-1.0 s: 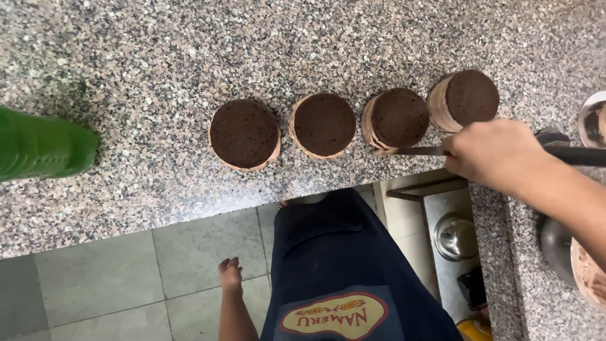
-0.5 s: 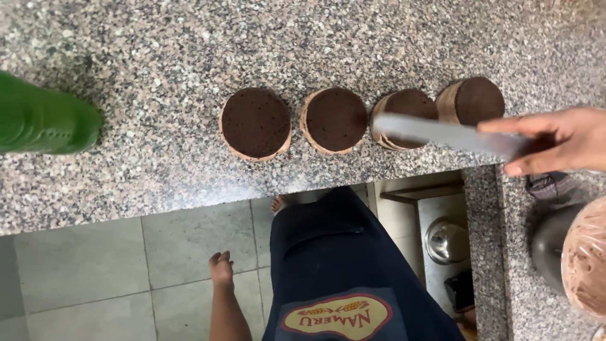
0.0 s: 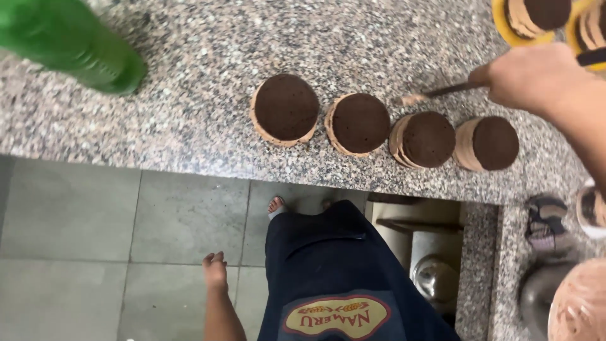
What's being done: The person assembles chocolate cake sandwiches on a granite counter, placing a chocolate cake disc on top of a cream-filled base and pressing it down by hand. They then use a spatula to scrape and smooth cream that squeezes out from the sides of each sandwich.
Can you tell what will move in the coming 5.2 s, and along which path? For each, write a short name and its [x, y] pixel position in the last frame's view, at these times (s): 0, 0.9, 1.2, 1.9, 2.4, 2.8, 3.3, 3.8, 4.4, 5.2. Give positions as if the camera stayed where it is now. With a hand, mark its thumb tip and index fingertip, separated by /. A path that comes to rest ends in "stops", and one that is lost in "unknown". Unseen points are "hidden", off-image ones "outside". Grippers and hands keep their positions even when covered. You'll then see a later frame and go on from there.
long metal spatula with black handle: [511, 76] [484, 61] [479, 75] [490, 96] [501, 73] [522, 54] [539, 88] [548, 142] [529, 186] [454, 221]
left hand: [221, 252]/[214, 253] [286, 296]/[279, 298] [288, 304]/[283, 306] [282, 296]/[275, 298] [267, 282]/[260, 284] [249, 266]/[244, 268] [229, 251]/[222, 252] [210, 232]/[202, 231] [207, 225]/[198, 224] [326, 222]/[326, 216]
right hand: [502, 91]/[472, 83] [446, 120]/[445, 109] [449, 130]/[447, 124] [460, 139]/[460, 130] [462, 123]/[461, 113] [471, 101]/[474, 96] [504, 108]/[499, 111] [502, 152]/[503, 153] [464, 180]/[470, 183] [451, 233]/[444, 228]

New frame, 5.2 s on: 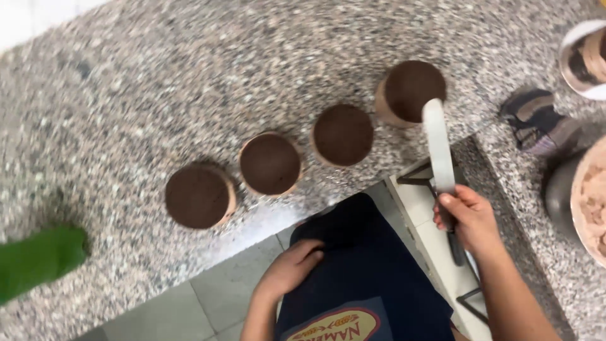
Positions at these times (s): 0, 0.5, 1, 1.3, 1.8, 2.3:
long metal spatula with black handle: [444, 182] [455, 145] [450, 126] [455, 133] [481, 158] [411, 162]
left hand: [319, 255]/[320, 244] [354, 162]/[341, 137] [351, 163]/[335, 142] [353, 176]/[340, 152] [367, 190]/[361, 167] [387, 196]/[386, 170]
right hand: [446, 197]/[438, 193] [459, 157]/[430, 154] [456, 137]/[429, 148] [457, 142]/[435, 157] [473, 178]/[466, 183] [430, 190]/[422, 161]

